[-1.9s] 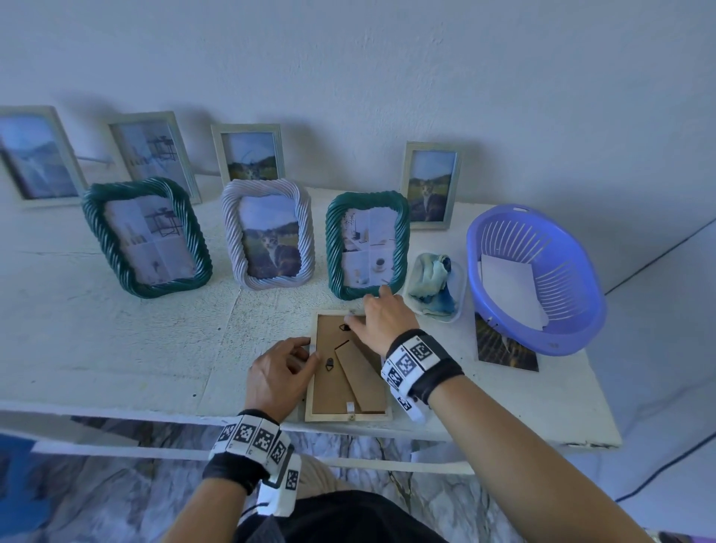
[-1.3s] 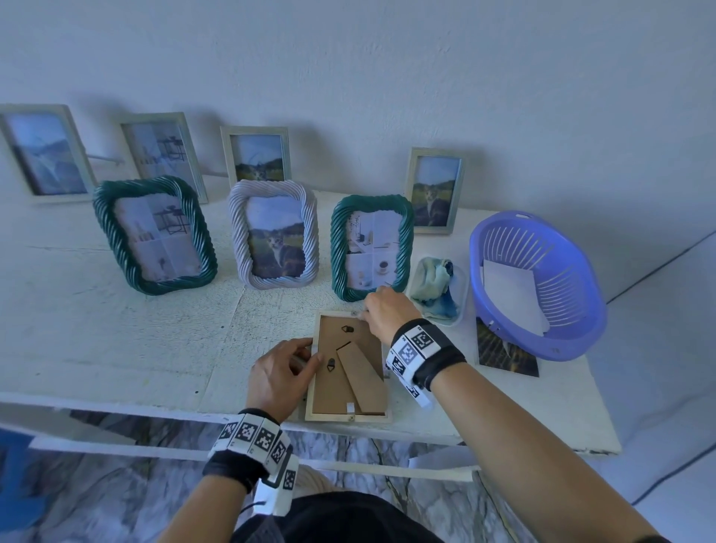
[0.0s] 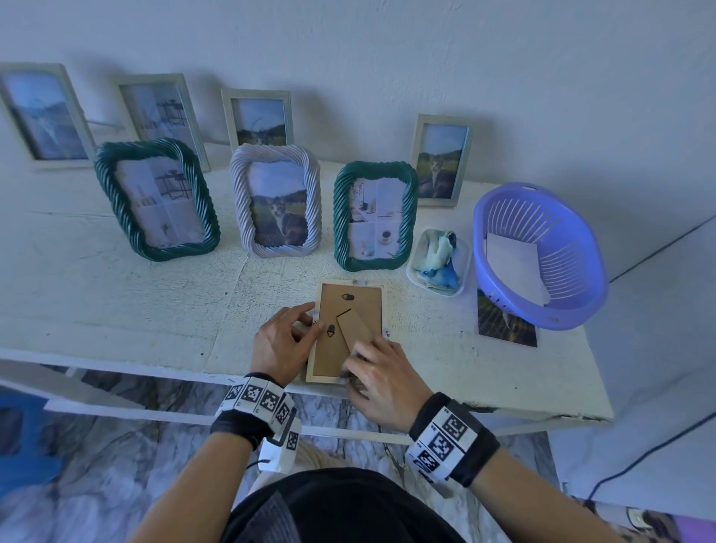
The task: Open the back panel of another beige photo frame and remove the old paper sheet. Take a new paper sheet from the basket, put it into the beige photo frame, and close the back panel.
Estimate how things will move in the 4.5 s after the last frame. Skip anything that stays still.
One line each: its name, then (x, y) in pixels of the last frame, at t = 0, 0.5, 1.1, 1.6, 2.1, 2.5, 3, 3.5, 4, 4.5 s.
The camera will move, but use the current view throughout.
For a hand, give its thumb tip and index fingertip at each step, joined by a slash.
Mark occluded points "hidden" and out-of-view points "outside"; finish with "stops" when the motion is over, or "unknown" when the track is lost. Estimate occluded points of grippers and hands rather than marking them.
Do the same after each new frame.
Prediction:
brown back panel with stand: (347, 330) (347, 331) (421, 343) stops
old paper sheet with furniture print: hidden hidden (349, 332) (349, 332) (347, 331) (346, 324) (356, 315) (351, 310) (446, 343) (519, 362)
left hand: (323, 322)/(314, 306) (318, 324)/(315, 305) (314, 324)/(313, 305) (315, 327)/(315, 307) (317, 327)/(316, 307) (316, 327)/(318, 306) (314, 319)/(316, 322) (332, 287)/(354, 302) (404, 309)/(402, 283) (495, 297)/(498, 275)
right hand: (348, 387)/(349, 377) (341, 338)/(344, 325) (419, 353)/(415, 330) (376, 345)/(385, 309) (323, 369)/(339, 299) (321, 358)/(340, 287) (370, 321)/(374, 266) (372, 309)/(378, 275) (479, 360)/(471, 358) (555, 382)/(547, 376)

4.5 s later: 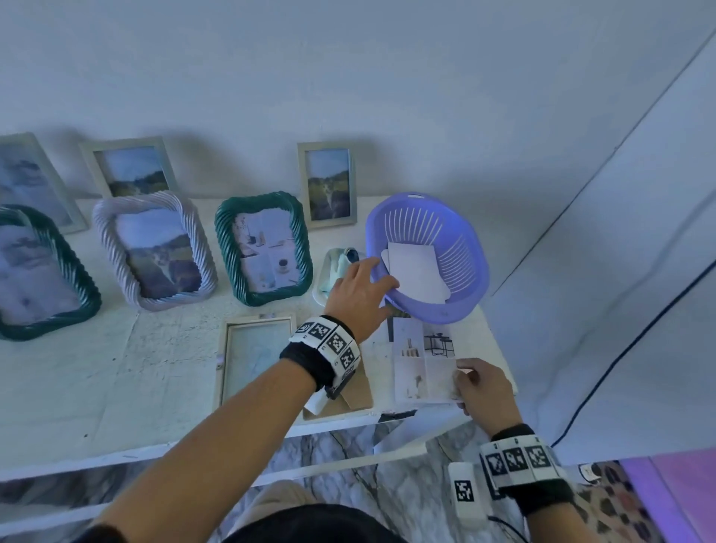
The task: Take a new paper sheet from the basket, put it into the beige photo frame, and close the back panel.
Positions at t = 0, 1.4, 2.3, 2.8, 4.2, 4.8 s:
brown back panel with stand: (341, 383) (341, 383) (341, 383) (341, 383) (341, 383) (330, 366)
old paper sheet with furniture print: (425, 360) (416, 329) stops
new paper sheet with coffee print: (416, 272) (416, 272) (414, 267) (409, 215) (260, 367) (257, 370)
left hand: (392, 304)/(392, 282) (407, 314)/(393, 293) (407, 311)/(395, 292) (358, 246)/(351, 225) (211, 380)/(217, 358) (216, 381)/(215, 357)
right hand: (462, 371)/(455, 367) (412, 241)/(420, 232) (418, 231)/(416, 232) (423, 177)/(422, 181) (283, 353)/(292, 349) (319, 368)/(343, 347)

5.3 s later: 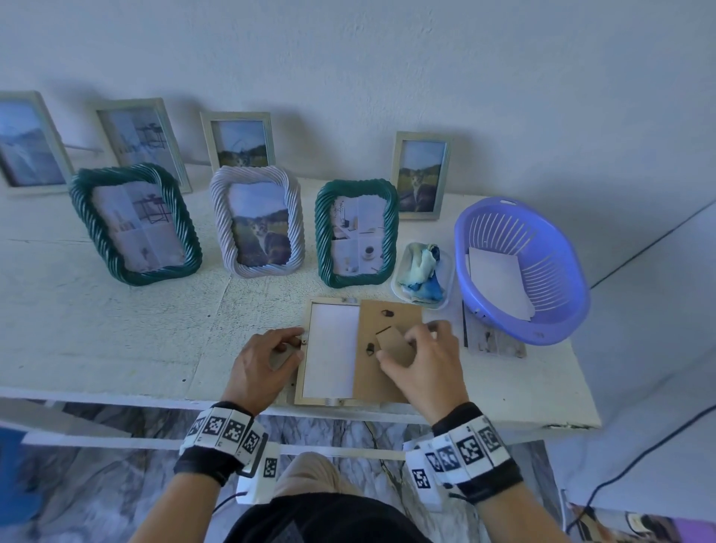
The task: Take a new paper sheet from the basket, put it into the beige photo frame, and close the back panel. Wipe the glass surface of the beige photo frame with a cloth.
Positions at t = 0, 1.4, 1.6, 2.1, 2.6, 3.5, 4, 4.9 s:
brown back panel with stand: (388, 352) (335, 351) stops
left hand: (299, 353)/(302, 331) (297, 351)/(302, 328) (297, 352)/(301, 328) (297, 352)/(303, 332) (299, 352)/(313, 340) (297, 354)/(302, 336) (297, 353)/(302, 334) (295, 346)/(301, 329)
right hand: (379, 354)/(404, 347) (373, 355)/(371, 350) (374, 360)/(371, 350) (367, 352)/(379, 348) (366, 350)/(379, 347) (360, 332)/(347, 303) (325, 375)/(342, 311) (340, 358)/(349, 323)

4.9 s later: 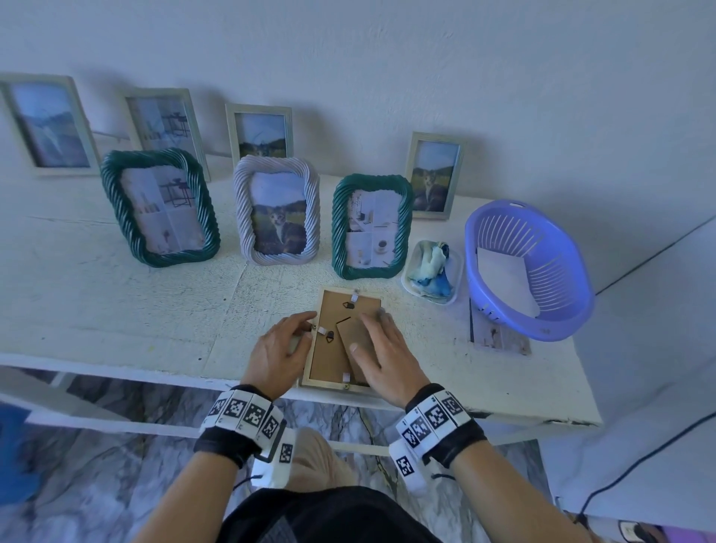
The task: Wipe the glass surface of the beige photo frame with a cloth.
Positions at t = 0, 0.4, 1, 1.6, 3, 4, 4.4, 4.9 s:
beige photo frame: (343, 341) (391, 334) (365, 320) (322, 303) (336, 314) (331, 309) (329, 305) (329, 311)
new paper sheet with coffee print: hidden hidden (365, 320) (322, 303) (334, 314) (329, 309) (329, 305) (329, 311)
blue and pale green cloth: (431, 270) (431, 270) (431, 270) (431, 259) (345, 285) (330, 290) (328, 306) (345, 291)
left hand: (309, 331)/(314, 315) (337, 293)/(358, 291) (335, 290)/(335, 272) (293, 274)/(293, 242) (308, 276)/(304, 242) (301, 272)/(296, 238) (302, 270)/(297, 238) (296, 276)/(292, 243)
right hand: (352, 344)/(361, 313) (391, 308)/(385, 299) (412, 289)/(410, 284) (428, 271)/(427, 254) (354, 303)/(340, 287) (349, 305)/(329, 296) (346, 323)/(325, 313) (363, 315)/(341, 296)

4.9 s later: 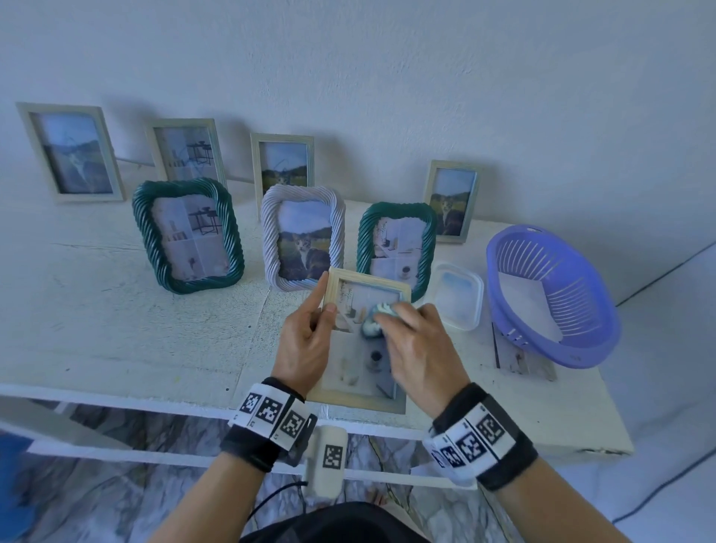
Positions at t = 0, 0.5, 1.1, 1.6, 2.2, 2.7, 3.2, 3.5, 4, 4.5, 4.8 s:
beige photo frame: (361, 340) (360, 342) (357, 322) (370, 323) (415, 326) (392, 311) (375, 286) (365, 269) (308, 240) (320, 209) (337, 137)
new paper sheet with coffee print: (361, 340) (360, 342) (356, 320) (371, 321) (417, 323) (396, 311) (378, 284) (366, 264) (344, 236) (315, 201) (333, 127)
blue and pale green cloth: (378, 320) (376, 323) (349, 341) (375, 344) (398, 358) (444, 303) (454, 284) (454, 295) stops
left hand: (328, 305)/(324, 272) (328, 305)/(322, 274) (324, 291)/(318, 259) (340, 289)/(331, 260) (374, 296)/(368, 265) (346, 287)/(335, 254) (335, 266)/(332, 237) (346, 254)/(334, 242) (319, 238)/(344, 246) (308, 195)/(307, 192) (289, 74)/(347, 152)
right hand: (397, 344)/(375, 325) (391, 349)/(374, 328) (364, 359)/(344, 351) (392, 365)/(376, 348) (422, 366)/(400, 361) (455, 313)/(453, 288) (444, 291)/(439, 285) (407, 264)/(387, 267) (330, 276)/(332, 256) (382, 202)/(344, 216) (395, 138)/(372, 165)

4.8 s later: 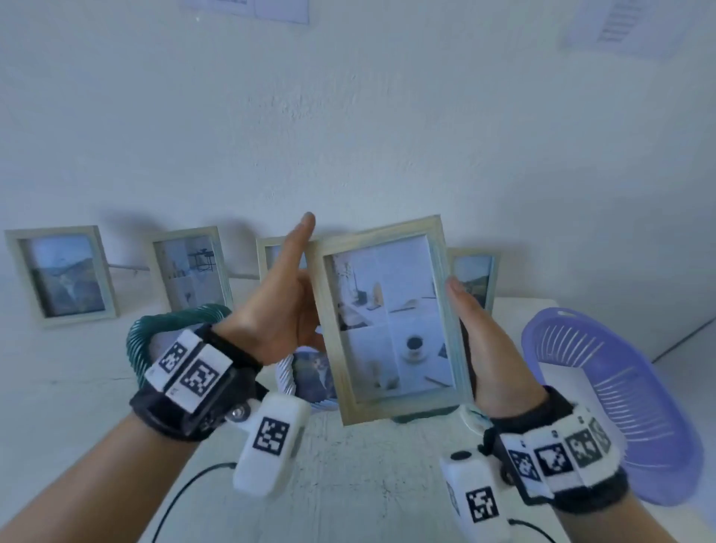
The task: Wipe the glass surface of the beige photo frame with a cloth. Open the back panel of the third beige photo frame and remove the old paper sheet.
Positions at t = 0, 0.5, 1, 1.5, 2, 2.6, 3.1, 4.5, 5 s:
beige photo frame: (389, 320) (402, 222) (391, 262) (386, 282) stops
new paper sheet with coffee print: (389, 319) (402, 221) (393, 261) (387, 281) (385, 287) stops
beige photo frame with cat picture: (282, 265) (282, 265) (282, 265) (282, 265) (282, 265) (294, 272) (311, 198) (353, 470) (370, 512)
left hand: (313, 222)/(378, 286) (380, 165)/(389, 204) (380, 226)/(384, 248) (372, 249)/(376, 271) (376, 223)/(371, 229) (265, 251)/(263, 246) (282, 148)/(286, 160) (357, 477)/(343, 410) (335, 506)/(328, 475)
right hand: (445, 289)/(406, 298) (441, 195)/(432, 193) (417, 222)/(412, 226) (415, 242)/(405, 248) (406, 225)/(404, 222) (324, 238)/(326, 239) (356, 174)/(356, 168) (380, 463)/(374, 459) (407, 512)/(398, 492)

